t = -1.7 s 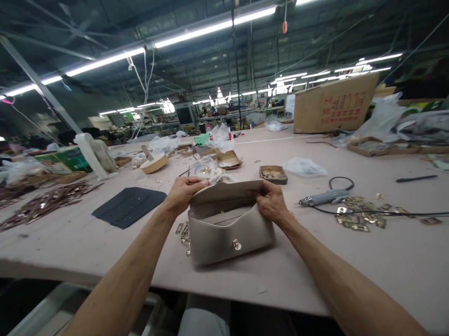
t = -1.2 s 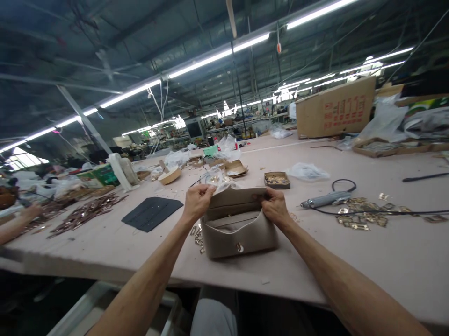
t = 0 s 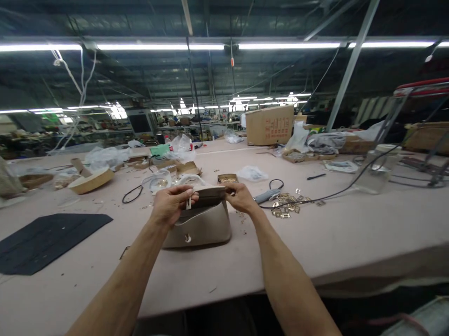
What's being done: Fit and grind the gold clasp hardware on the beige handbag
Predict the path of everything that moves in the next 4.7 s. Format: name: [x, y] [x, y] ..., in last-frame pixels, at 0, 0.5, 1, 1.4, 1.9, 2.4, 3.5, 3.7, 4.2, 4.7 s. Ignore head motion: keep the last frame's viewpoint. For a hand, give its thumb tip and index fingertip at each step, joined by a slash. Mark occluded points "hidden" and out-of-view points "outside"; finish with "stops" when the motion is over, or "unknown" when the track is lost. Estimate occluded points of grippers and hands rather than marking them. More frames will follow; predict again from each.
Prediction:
beige handbag: [199, 218] [190, 216] [186, 220] [186, 217] [189, 215] [187, 215] [185, 215] [187, 214] stops
gold clasp plate: hidden hidden hidden hidden [277, 221] [268, 213] [184, 201] [186, 200] [189, 200] [190, 203]
left hand: [194, 192]/[191, 188] [191, 197]/[192, 193] [181, 202]/[180, 200] [178, 201]/[177, 197] [181, 203]/[180, 199] [182, 203]/[180, 201] [188, 199]/[192, 200] [189, 199]/[192, 200] [191, 204]/[194, 202] [191, 205]/[195, 201]
right hand: [225, 195]/[220, 190] [281, 214]/[289, 212] unknown

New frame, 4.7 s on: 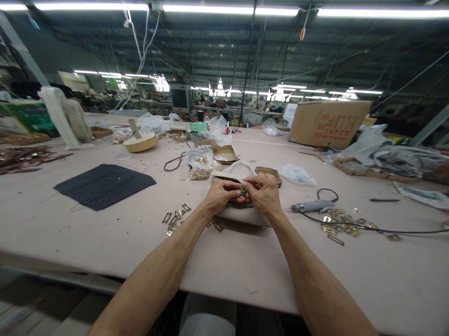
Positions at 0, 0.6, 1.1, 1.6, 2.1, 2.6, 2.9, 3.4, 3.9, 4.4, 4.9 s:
left hand: [246, 193]/[246, 189] [245, 194]/[245, 189] [245, 194]/[245, 189] [245, 192]/[242, 189] [242, 185]/[237, 190] [240, 185]/[235, 189] [238, 185]/[235, 189] [236, 187]/[234, 189] [236, 189]/[229, 187] [236, 189]/[225, 188] [237, 189]/[230, 187]
right hand: [242, 182]/[242, 183] [242, 183]/[242, 182] [242, 184]/[242, 184] [243, 185]/[241, 182] [241, 187]/[246, 182] [233, 195]/[239, 204] stops

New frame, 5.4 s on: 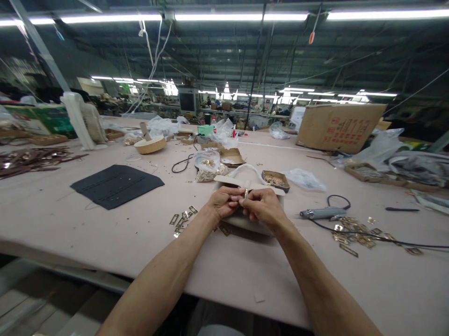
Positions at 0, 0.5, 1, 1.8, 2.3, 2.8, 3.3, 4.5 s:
right hand: [240, 201]/[246, 210] [238, 203]/[244, 211] [238, 202]/[244, 210] [240, 201]/[245, 209] [238, 198]/[246, 206] [240, 199]/[247, 205] [240, 196]/[246, 203] [239, 201]/[237, 195]

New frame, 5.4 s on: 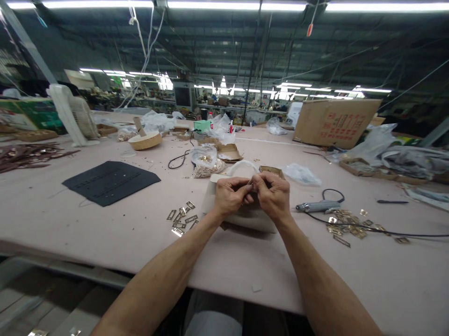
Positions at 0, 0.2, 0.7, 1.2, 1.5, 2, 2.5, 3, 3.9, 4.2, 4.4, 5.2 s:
gold clasp plate: [253, 185] [249, 186] [243, 173] [242, 172] [239, 173] [237, 170] [248, 181] [248, 180] [246, 185] [247, 183] stops
gold rectangular clasp frame: hidden hidden hidden hidden hidden [205, 233] [255, 175] [258, 173] [247, 182] stops
left hand: [255, 185]/[256, 183] [254, 184]/[254, 183] [247, 178]/[247, 177] [246, 177]/[245, 176] [244, 175]/[243, 175] [242, 176]/[242, 175] [251, 185]/[252, 184] stops
right hand: [257, 177]/[253, 185] [255, 180]/[254, 184] [214, 244]/[204, 244] unknown

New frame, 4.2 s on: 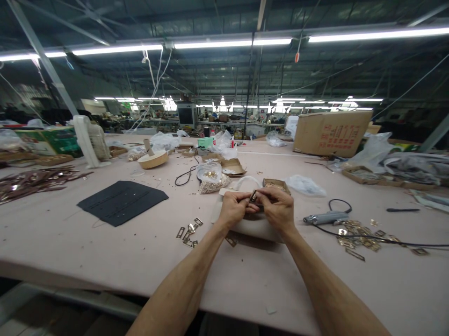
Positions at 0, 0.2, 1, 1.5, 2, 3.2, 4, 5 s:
right hand: [260, 193]/[257, 192] [261, 193]/[257, 192] [261, 193]/[257, 193] [262, 193]/[256, 192] [261, 194]/[255, 193] [260, 200]/[256, 194] [258, 199]/[252, 196] [316, 205]/[323, 206]

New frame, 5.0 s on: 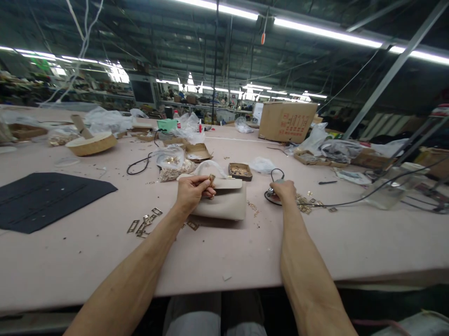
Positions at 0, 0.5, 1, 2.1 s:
grey corded rotary tool: [278, 190] [287, 179] [293, 187] hidden
right hand: [271, 184]/[276, 184] [277, 174]/[281, 175] [292, 180]/[292, 181] unknown

